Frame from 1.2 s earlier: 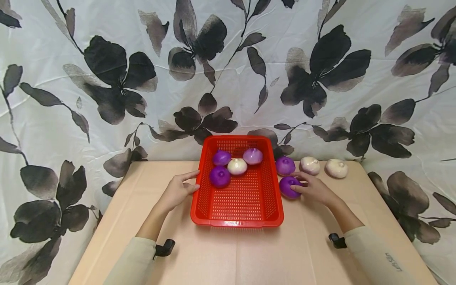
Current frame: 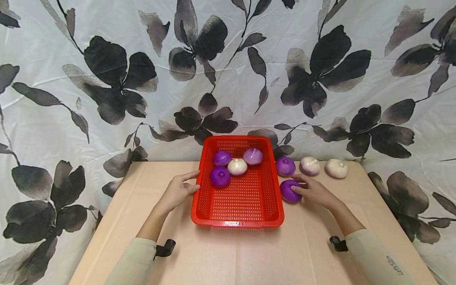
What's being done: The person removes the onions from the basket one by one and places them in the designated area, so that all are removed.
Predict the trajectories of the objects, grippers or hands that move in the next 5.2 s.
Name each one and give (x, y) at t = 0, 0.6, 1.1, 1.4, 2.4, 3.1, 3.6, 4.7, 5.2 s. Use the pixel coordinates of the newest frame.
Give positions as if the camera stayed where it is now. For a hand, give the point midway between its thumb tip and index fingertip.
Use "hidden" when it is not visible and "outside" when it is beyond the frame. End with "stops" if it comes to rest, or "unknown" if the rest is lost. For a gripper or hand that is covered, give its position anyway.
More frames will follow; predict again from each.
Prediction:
light purple onion: (253, 156) (253, 156) (253, 156) (253, 156) (253, 156) (251, 155) (251, 155) (245, 129) (253, 135)
right hand: (291, 183) (294, 180) (287, 161) (277, 153) (250, 145) (249, 154) (249, 153) (243, 129) (250, 135)

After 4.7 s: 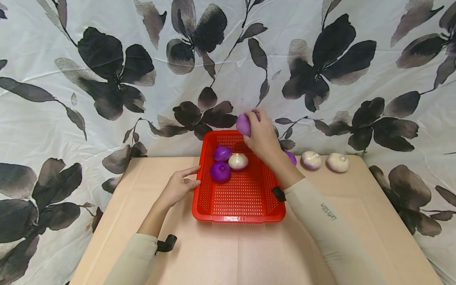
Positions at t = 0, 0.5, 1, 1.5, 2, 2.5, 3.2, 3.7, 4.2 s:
light purple onion: (246, 124) (254, 130) (283, 147) (312, 163) (322, 177) (320, 183) stops
right hand: (244, 124) (251, 131) (281, 149) (309, 163) (319, 178) (318, 183) (317, 182) (319, 182) (325, 174)

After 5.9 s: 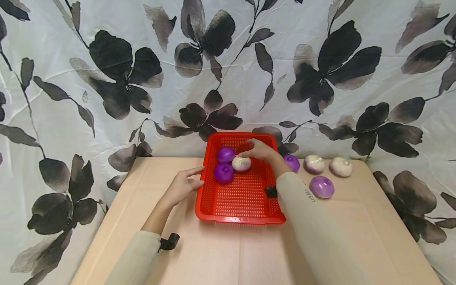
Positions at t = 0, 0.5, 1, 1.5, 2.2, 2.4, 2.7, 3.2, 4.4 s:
white onion: (241, 163) (242, 163) (242, 163) (244, 161) (255, 146) (263, 145) (279, 146) (319, 161) (353, 189)
right hand: (242, 148) (239, 161) (239, 163) (242, 161) (253, 145) (260, 144) (278, 145) (319, 160) (357, 188)

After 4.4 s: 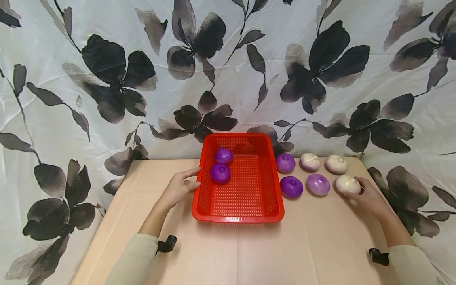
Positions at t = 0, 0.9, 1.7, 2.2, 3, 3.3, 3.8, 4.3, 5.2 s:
purple onion: (224, 157) (224, 157) (224, 157) (224, 157) (224, 157) (224, 157) (222, 156) (223, 153) (239, 138)
right hand: (351, 184) (351, 184) (329, 160) (279, 148) (230, 146) (227, 151) (222, 153) (223, 151) (240, 136)

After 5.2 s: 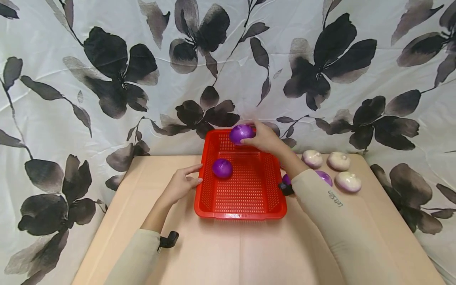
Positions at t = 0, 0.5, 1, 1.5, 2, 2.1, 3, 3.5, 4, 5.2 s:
purple onion: (242, 135) (268, 142) (300, 163) (304, 201) (302, 212) (302, 213) (304, 213) stops
right hand: (243, 132) (270, 141) (303, 165) (306, 202) (302, 213) (302, 213) (303, 215) (305, 212) (301, 189) (228, 155)

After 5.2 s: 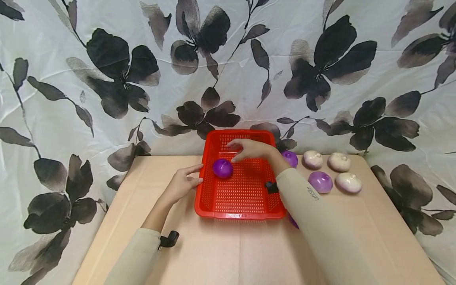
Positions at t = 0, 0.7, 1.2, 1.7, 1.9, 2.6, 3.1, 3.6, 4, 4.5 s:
dark purple onion: (223, 169) (223, 168) (222, 171) (224, 166) (228, 162) (255, 149) (288, 163) (317, 185) (329, 200) (333, 209)
right hand: (228, 155) (221, 164) (219, 168) (219, 164) (224, 159) (252, 145) (286, 160) (317, 182) (330, 196) (334, 205)

